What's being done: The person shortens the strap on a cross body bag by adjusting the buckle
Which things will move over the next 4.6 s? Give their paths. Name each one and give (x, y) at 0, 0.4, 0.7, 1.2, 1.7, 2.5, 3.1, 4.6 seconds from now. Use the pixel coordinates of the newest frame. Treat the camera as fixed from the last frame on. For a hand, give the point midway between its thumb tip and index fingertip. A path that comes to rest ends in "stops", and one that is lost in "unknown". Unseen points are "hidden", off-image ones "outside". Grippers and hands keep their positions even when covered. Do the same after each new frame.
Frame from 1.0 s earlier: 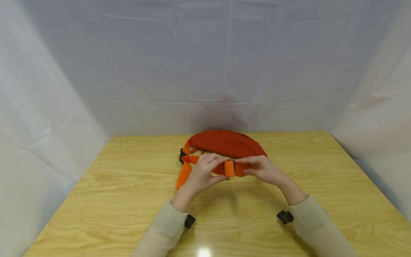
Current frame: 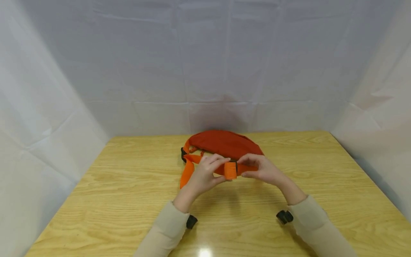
left hand: (225, 169) (223, 168) (223, 169) (223, 168) (224, 167) (225, 169) (225, 169) (214, 168)

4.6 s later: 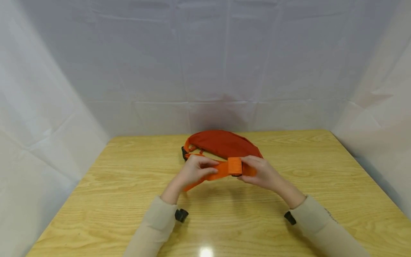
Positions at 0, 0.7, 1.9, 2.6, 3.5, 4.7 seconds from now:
left hand: (213, 167) (200, 166) (176, 166) (176, 164) (209, 164) (225, 170)

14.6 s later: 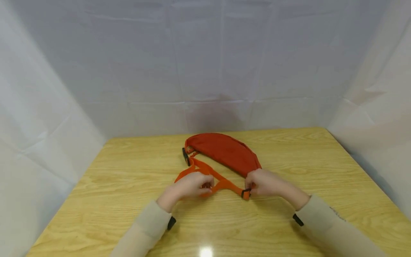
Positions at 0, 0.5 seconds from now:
left hand: (207, 189) (200, 171)

